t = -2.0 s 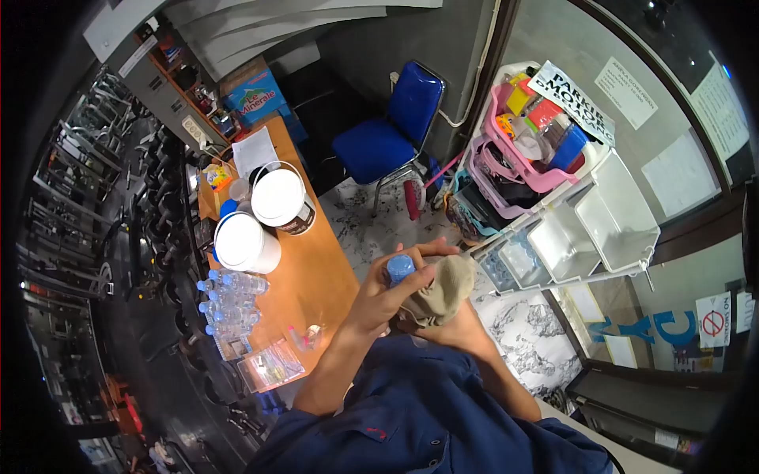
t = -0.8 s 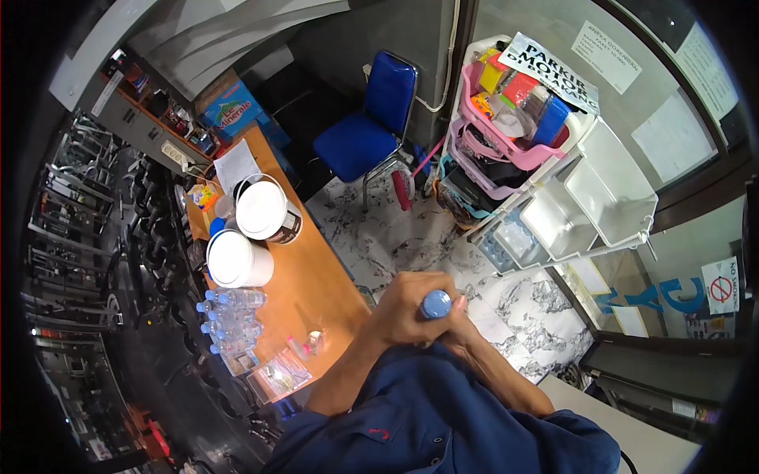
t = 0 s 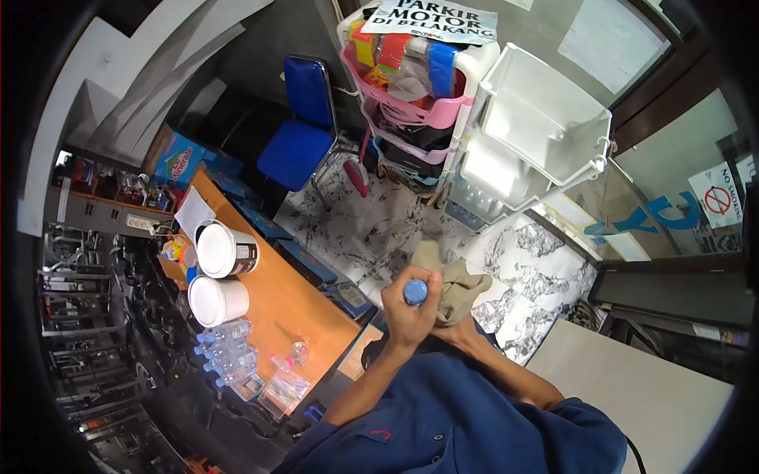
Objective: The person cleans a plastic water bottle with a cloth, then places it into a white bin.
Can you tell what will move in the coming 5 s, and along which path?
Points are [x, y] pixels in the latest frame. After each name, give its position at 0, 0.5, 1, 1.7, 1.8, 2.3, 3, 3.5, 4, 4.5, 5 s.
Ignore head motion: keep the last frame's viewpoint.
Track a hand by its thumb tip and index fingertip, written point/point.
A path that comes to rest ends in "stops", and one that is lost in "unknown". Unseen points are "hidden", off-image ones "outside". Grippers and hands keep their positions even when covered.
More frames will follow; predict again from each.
khaki cleaning cloth: [457, 288] [475, 250] [490, 202] [490, 190] [489, 191] [492, 211] [394, 314] [366, 295] [329, 291] [296, 283] [306, 289]
clear water bottle with blue cap: [419, 295] [449, 263] [477, 196] [476, 178] [476, 178] hidden hidden hidden hidden hidden hidden
clear water bottle with blue cap: hidden hidden hidden hidden hidden hidden hidden [223, 366] [227, 359] [222, 326] [254, 331]
left hand: [436, 275]/[430, 286] [443, 285]/[438, 284] [419, 324]/[419, 326] [421, 312]/[423, 316] [422, 311]/[424, 315] [425, 313]/[425, 316] [331, 346]/[328, 344] [221, 372]/[210, 376] [226, 359]/[219, 362] [218, 337]/[209, 329] [244, 337]/[234, 313]
right hand: [416, 321]/[427, 284] [453, 268]/[460, 249] [468, 202]/[478, 199] [467, 180]/[478, 180] [467, 181]/[477, 182] [480, 204]/[482, 211] [387, 325]/[386, 316] [368, 310]/[376, 293] [335, 305]/[344, 284] [303, 263]/[292, 267] [294, 300]/[301, 275]

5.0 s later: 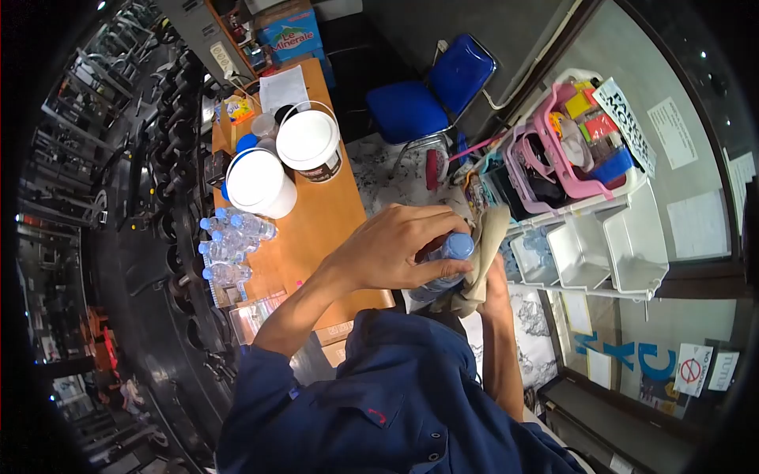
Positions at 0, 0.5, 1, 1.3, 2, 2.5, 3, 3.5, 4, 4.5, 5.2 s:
khaki cleaning cloth: [484, 255] [512, 272] [575, 318] [609, 352] [571, 310] [554, 339] [566, 358] [543, 399] [560, 371] [540, 378] [537, 333]
clear water bottle with blue cap: [441, 268] [495, 267] [553, 315] [562, 378] [539, 324] [546, 353] [566, 337] [558, 374] [558, 384] [542, 340] [538, 370]
left hand: [466, 274]/[459, 238] [488, 265]/[480, 238] [545, 367]/[545, 326] [558, 390]/[562, 400] [535, 360]/[520, 332] [560, 374]/[562, 387] [512, 354]/[504, 343] [602, 391]/[586, 385] [614, 410]/[596, 405] [574, 305]/[556, 321] [577, 377]/[571, 375]
right hand: [483, 259]/[467, 236] [535, 263]/[530, 240] [593, 311]/[589, 292] [632, 325]/[623, 320] [568, 306]/[564, 291] [561, 323]/[550, 314] [558, 360]/[557, 341] [541, 382]/[565, 367] [554, 365]/[545, 351] [552, 354]/[537, 354] [522, 349]/[522, 339]

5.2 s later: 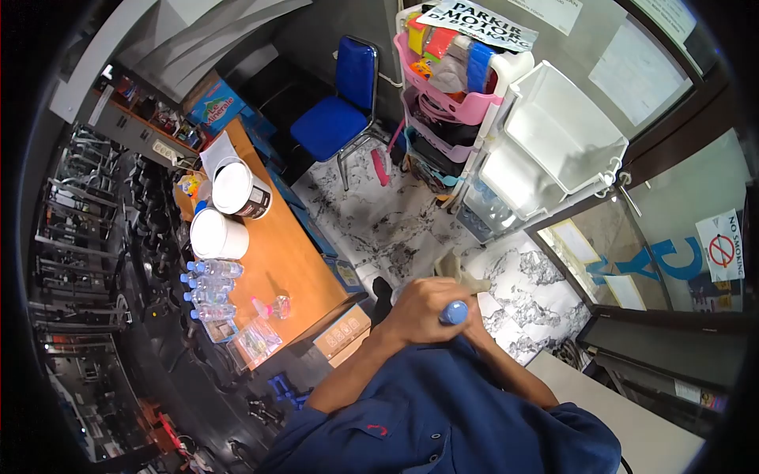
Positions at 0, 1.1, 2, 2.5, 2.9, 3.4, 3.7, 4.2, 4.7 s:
khaki cleaning cloth: [459, 274] [476, 231] [494, 223] [485, 227] [420, 287] [354, 273] [303, 250] [258, 270] [230, 229]
clear water bottle with blue cap: [451, 313] [492, 227] [500, 199] hidden hidden hidden hidden hidden hidden
clear water bottle with blue cap: [222, 269] [222, 269] [222, 269] [222, 269] [222, 269] [222, 269] [222, 269] [222, 265] [233, 247]
left hand: [472, 307]/[460, 307] [437, 277]/[431, 261] [424, 286]/[422, 283] [426, 288]/[423, 283] [392, 304]/[390, 297] [232, 292]/[231, 290] [203, 273]/[191, 272] [207, 263]/[199, 263] [194, 257]/[189, 247]
right hand: [443, 296]/[447, 285] [479, 223]/[491, 221] [492, 206]/[502, 207] [493, 220]/[492, 221] [424, 277]/[424, 274] [358, 260]/[345, 263] [305, 242]/[306, 241] [273, 260]/[260, 257] [234, 225]/[233, 195]

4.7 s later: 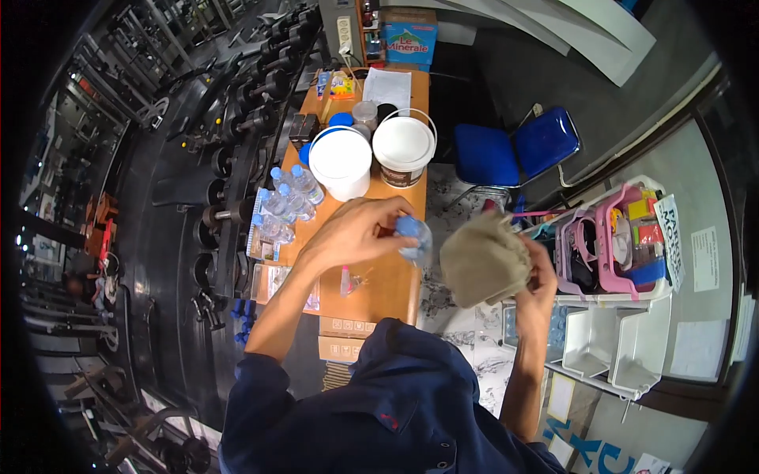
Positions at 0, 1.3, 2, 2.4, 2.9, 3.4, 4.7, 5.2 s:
khaki cleaning cloth: [483, 261] [621, 373] [613, 391] [584, 403] [586, 402] [579, 381] [589, 409] [602, 405]
clear water bottle with blue cap: [414, 238] [579, 382] [570, 406] [580, 381] [565, 396] [567, 413] [585, 369] [581, 385]
left hand: [411, 243]/[407, 219] [569, 413]/[571, 390] [568, 429]/[560, 421] [566, 416]/[569, 388] [571, 423]/[563, 417] [574, 420]/[569, 441] [566, 398]/[570, 372] [580, 394]/[574, 378]
right hand: [499, 269]/[515, 236] [634, 369]/[628, 349] [618, 392]/[608, 374] [577, 406]/[574, 391] [592, 399]/[588, 381] [608, 403]/[609, 378] [576, 426]/[596, 401] [594, 403]/[626, 381]

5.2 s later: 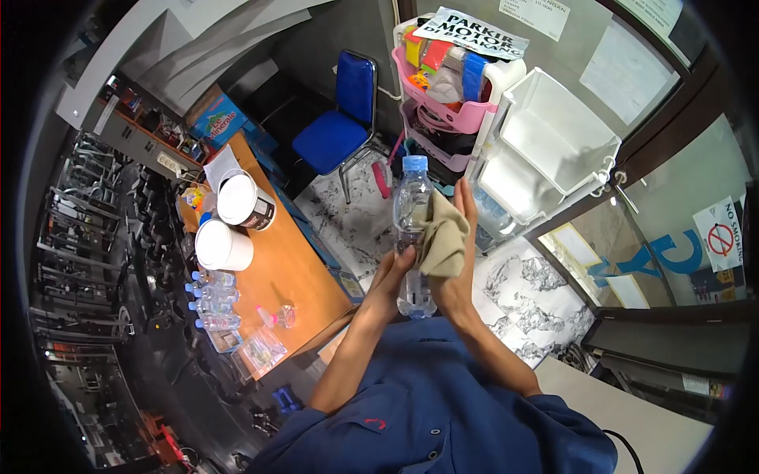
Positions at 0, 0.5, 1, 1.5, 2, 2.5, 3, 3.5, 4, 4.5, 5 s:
khaki cleaning cloth: [442, 235] [391, 314] [444, 268] [401, 307] [395, 278] [451, 245] [403, 294] [412, 257] [439, 249] [457, 256] [447, 307]
clear water bottle with blue cap: [414, 237] [374, 229] [403, 245] [394, 226] [371, 206] [402, 234] [401, 215] [377, 220] [384, 229] [415, 243] [417, 254]
left hand: [406, 248]/[424, 235] [351, 237]/[399, 220] [385, 233]/[371, 203] [385, 242]/[397, 228] [354, 217]/[391, 203] [368, 220]/[395, 198] [381, 240]/[412, 237] [353, 224]/[395, 215] [408, 249]/[395, 226] [444, 275]/[415, 238] [441, 272]/[422, 252]
right hand: [409, 245]/[458, 183] [392, 320]/[395, 266] [431, 265]/[429, 216] [385, 312]/[384, 265] [394, 299]/[386, 232] [421, 254]/[429, 214] [397, 310]/[395, 256] [405, 259]/[398, 244] [433, 247]/[409, 239] [439, 257]/[427, 257] [467, 311]/[464, 272]

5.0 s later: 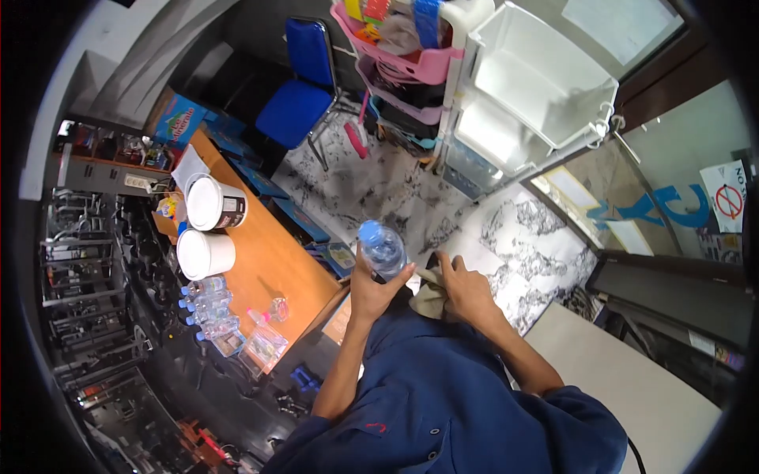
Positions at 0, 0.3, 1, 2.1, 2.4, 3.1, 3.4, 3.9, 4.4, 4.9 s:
khaki cleaning cloth: [429, 295] [425, 288] [457, 191] [484, 180] [480, 176] [429, 233] [350, 272] [252, 298] [249, 280] [294, 229]
clear water bottle with blue cap: [382, 250] [412, 253] [478, 192] [499, 162] hidden hidden hidden hidden hidden hidden
clear water bottle with blue cap: [206, 287] [206, 287] [206, 287] [206, 287] [206, 287] [206, 287] [206, 287] [206, 287] [206, 289] [231, 253]
left hand: [413, 267]/[389, 244] [435, 262]/[417, 232] [420, 246]/[409, 225] [404, 282]/[401, 277] [409, 283]/[407, 277] [393, 293]/[392, 285] [333, 294]/[330, 287] [203, 314]/[199, 311] [203, 297]/[195, 299] [213, 265]/[207, 263]
right hand: [452, 296]/[443, 254] [428, 271]/[428, 226] [460, 194]/[469, 192] [489, 165]/[509, 170] [485, 165]/[494, 171] [444, 217]/[429, 221] [360, 253]/[348, 263] [249, 293]/[254, 289] [244, 277]/[250, 274] [299, 233]/[297, 228]

